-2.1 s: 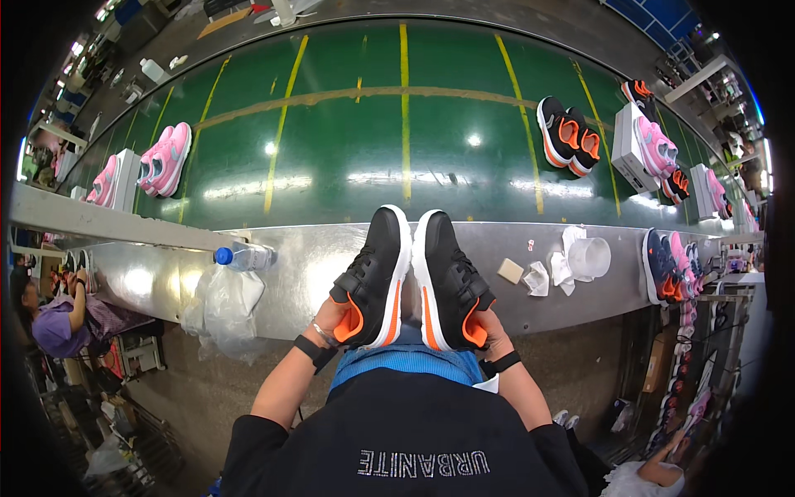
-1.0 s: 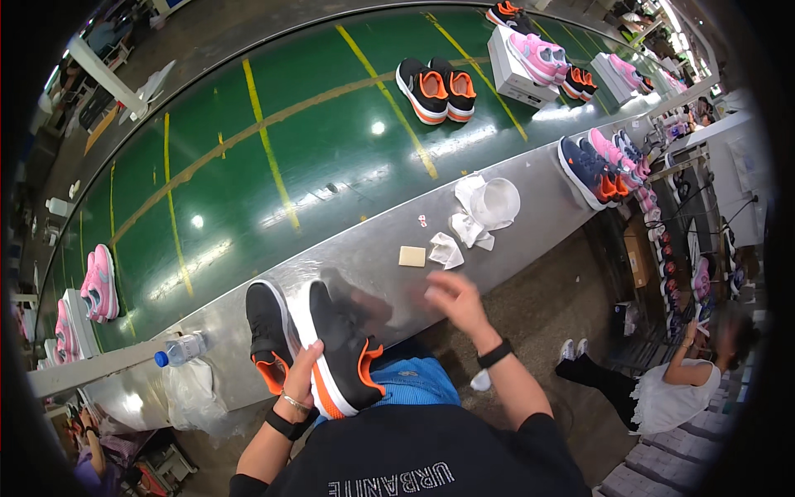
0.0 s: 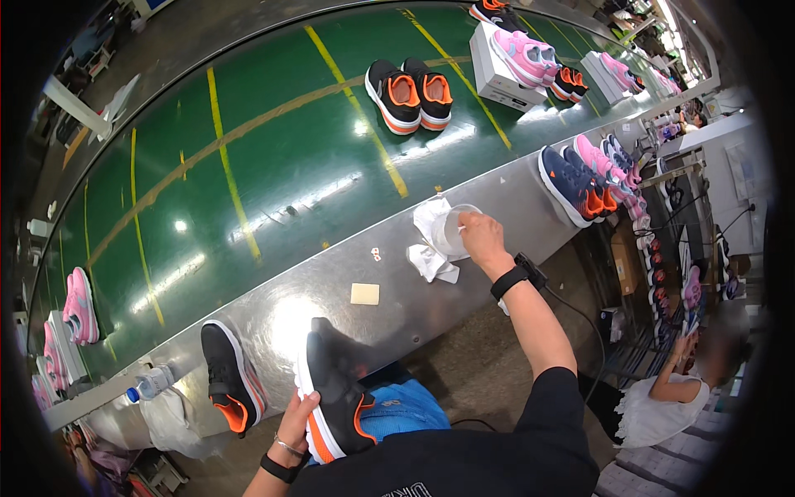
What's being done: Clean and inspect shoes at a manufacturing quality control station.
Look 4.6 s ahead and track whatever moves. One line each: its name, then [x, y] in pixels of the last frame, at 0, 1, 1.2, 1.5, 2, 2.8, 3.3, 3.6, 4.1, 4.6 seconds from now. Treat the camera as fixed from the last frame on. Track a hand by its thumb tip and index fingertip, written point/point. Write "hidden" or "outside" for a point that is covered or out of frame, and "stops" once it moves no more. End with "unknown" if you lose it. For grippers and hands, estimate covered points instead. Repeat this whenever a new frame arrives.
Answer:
black and orange sneaker: [333, 391] [340, 397] [341, 401] [342, 404] [339, 404] [336, 401] [335, 405] [338, 403] [314, 390] [270, 389]
small white wiping cloth: [457, 227] [363, 350] [315, 368] [318, 373] [320, 372] [317, 347] [311, 382] [307, 347] [351, 337] [308, 329]
left hand: [315, 395]/[317, 382] [332, 398]/[313, 376] [337, 399]/[317, 375] [339, 401]/[315, 376] [340, 402]/[313, 375] [335, 405]/[314, 378] [334, 405]/[315, 378] [335, 405]/[314, 377] [293, 395]/[316, 378] [252, 380]/[298, 363]
right hand: [465, 227]/[463, 224] [371, 337]/[360, 329] [317, 359]/[312, 352] [315, 360]/[314, 355] [318, 360]/[317, 357] [317, 342]/[315, 340] [321, 374]/[310, 377] [319, 350]/[311, 349] [347, 331]/[343, 317] [314, 327]/[309, 323]

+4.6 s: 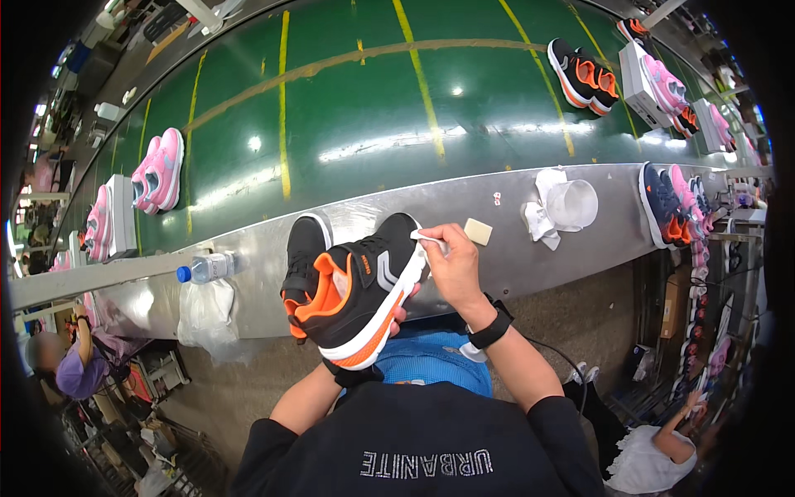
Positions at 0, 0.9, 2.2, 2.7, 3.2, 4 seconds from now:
black and orange sneaker: [303, 258] [303, 258] [303, 258] [307, 287] [285, 281] [267, 273]
black and orange sneaker: [363, 292] [365, 268] [385, 271] [385, 271] [383, 267] [342, 262]
small white wiping cloth: [426, 241] [456, 284] [449, 290] [439, 244] stops
left hand: [345, 278]/[401, 273] [343, 251]/[399, 243] [339, 316]/[326, 301] [295, 314]/[302, 298] [282, 313]/[294, 305] [275, 314]/[240, 281]
right hand: [431, 241]/[428, 236] [451, 275]/[446, 269] [446, 278]/[444, 273] [436, 279]/[440, 243] [416, 280]/[409, 265] [384, 276]/[384, 247]

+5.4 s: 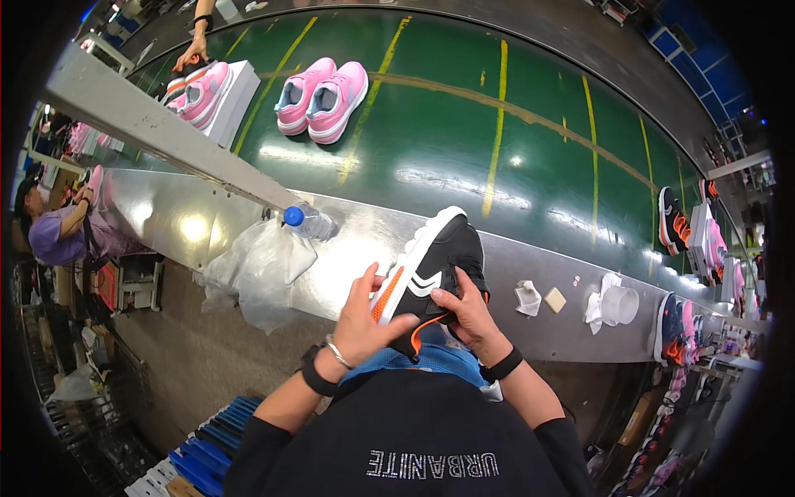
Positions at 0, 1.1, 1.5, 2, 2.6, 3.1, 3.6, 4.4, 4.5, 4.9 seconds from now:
black and orange sneaker: [426, 276] [417, 318] [402, 324] [397, 317] [389, 302] [365, 233] [348, 216] [363, 262] [375, 269] [383, 263]
black and orange sneaker: [473, 267] [473, 267] [473, 267] [473, 267] [473, 267] [473, 267] [473, 267] [473, 267] [426, 267] [428, 264]
small white wiping cloth: [528, 298] [431, 254] [406, 276] [411, 298] [384, 310] [385, 293] [383, 270] [495, 283] stops
left hand: [408, 321]/[374, 265] [392, 319]/[391, 292] [384, 323]/[381, 301] [378, 314]/[382, 294] [371, 303]/[373, 286] [329, 224]/[362, 220] [321, 209]/[354, 199] [339, 269]/[360, 267] [357, 280]/[369, 277] [359, 274]/[363, 271]
right hand: [431, 292]/[436, 267] [426, 261]/[427, 254] [410, 281]/[409, 276] [410, 299]/[408, 288] [390, 308]/[389, 302] [391, 306]/[381, 300] [381, 278]/[382, 271] [433, 333]/[435, 305] [416, 342]/[411, 310] [406, 320]/[395, 300]

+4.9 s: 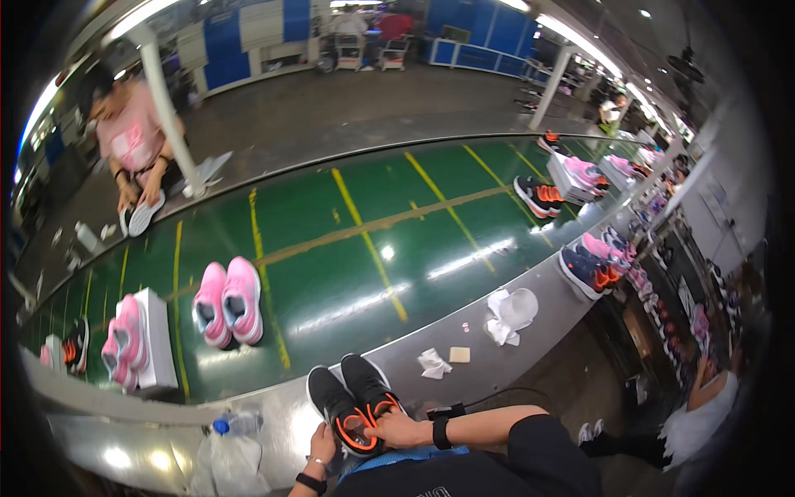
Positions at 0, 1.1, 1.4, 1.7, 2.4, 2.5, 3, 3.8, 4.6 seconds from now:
black and orange sneaker: [340, 409] [414, 228] stops
black and orange sneaker: [371, 389] [445, 225] stops
small white wiping cloth: [434, 364] [434, 364] [434, 364] [434, 364] [434, 364] [434, 364] [434, 364] [434, 364] [523, 328]
pink sneaker with white sole: [212, 304] [232, 312] [286, 379] [307, 408] [318, 432] [315, 434] [313, 438] [304, 451] hidden
pink sneaker with white sole: [244, 299] [263, 305] [330, 380] [364, 408] [371, 415] [370, 416] [373, 416] [364, 416] [345, 423]
left hand: [329, 425]/[331, 421] [265, 340]/[253, 321] [330, 438]/[324, 421] [348, 467]/[338, 447] [314, 452]/[317, 441] [311, 451]/[314, 442] [308, 449]/[314, 440] [303, 467]/[311, 462] unknown
right hand: [386, 435]/[368, 427] [417, 373]/[411, 364] [417, 412]/[411, 402] [406, 421]/[405, 401] [389, 435]/[379, 421] [392, 438]/[381, 422] [392, 436]/[383, 426] [384, 429]/[380, 412] [522, 319]/[520, 316]

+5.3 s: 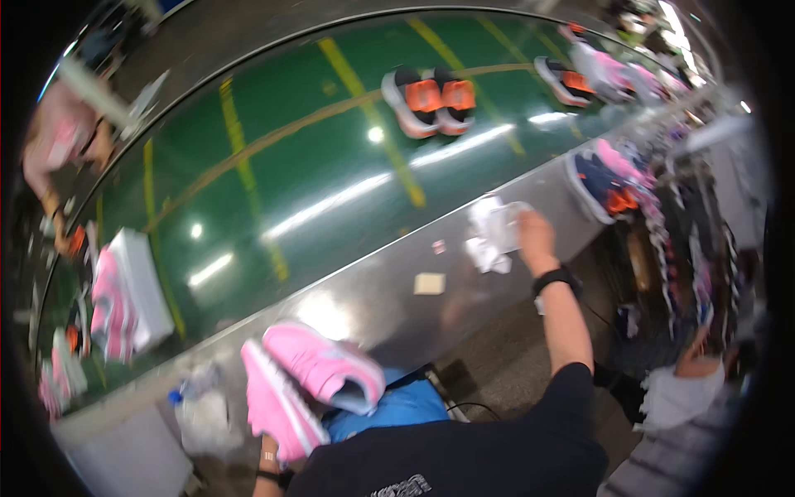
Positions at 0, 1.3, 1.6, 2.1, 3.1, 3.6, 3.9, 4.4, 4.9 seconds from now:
small white wiping cloth: [515, 217] [277, 375] [277, 378] [264, 358] [276, 400] [261, 395] [246, 370] [238, 361] [236, 372]
pink sneaker with white sole: hidden [278, 412] [279, 410] [278, 410] [269, 412] [265, 414] [264, 413] [258, 414] [257, 417]
right hand: [523, 221]/[522, 217] [275, 369]/[276, 365] [271, 367]/[272, 364] [265, 356]/[267, 352] [273, 389]/[274, 387] [263, 389]/[260, 385] [250, 368]/[248, 364] [242, 359]/[241, 354] [240, 370]/[239, 367]

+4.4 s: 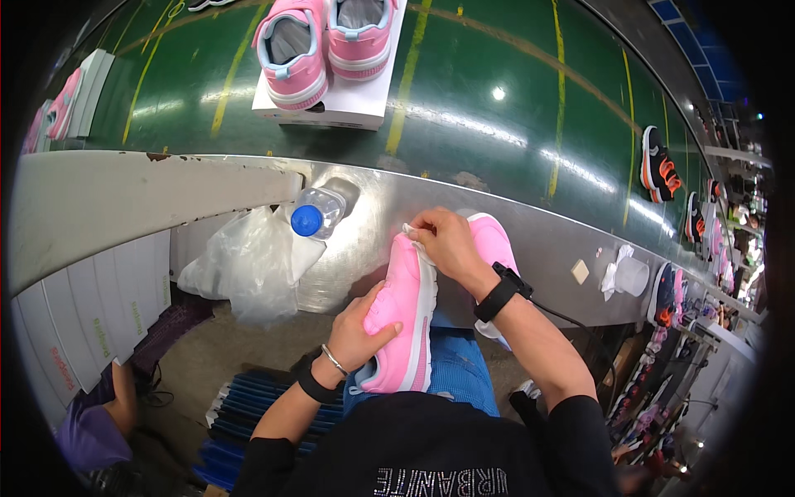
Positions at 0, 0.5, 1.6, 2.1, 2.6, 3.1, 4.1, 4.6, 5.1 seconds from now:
small white wiping cloth: [412, 235] [414, 248] [470, 346] [483, 347] [477, 337] [468, 329] [469, 357] [491, 355] [549, 335]
pink sneaker with white sole: [400, 313] [395, 317] [382, 308] [374, 272] [379, 305] [376, 310] [375, 393] [356, 400] [333, 317]
left hand: [399, 329]/[384, 284] [391, 328]/[376, 282] [380, 331]/[362, 273] [364, 334]/[350, 273] [383, 353]/[398, 322] [382, 356]/[398, 326] [352, 433]/[375, 422] [348, 440]/[382, 439] [333, 375]/[323, 337]
right hand: [418, 234]/[420, 228] [420, 248]/[420, 243] [473, 333]/[469, 325] [490, 332]/[486, 324] [483, 323]/[476, 314] [471, 314]/[465, 307] [458, 354]/[457, 343] [493, 337]/[488, 330] [556, 318]/[550, 311]

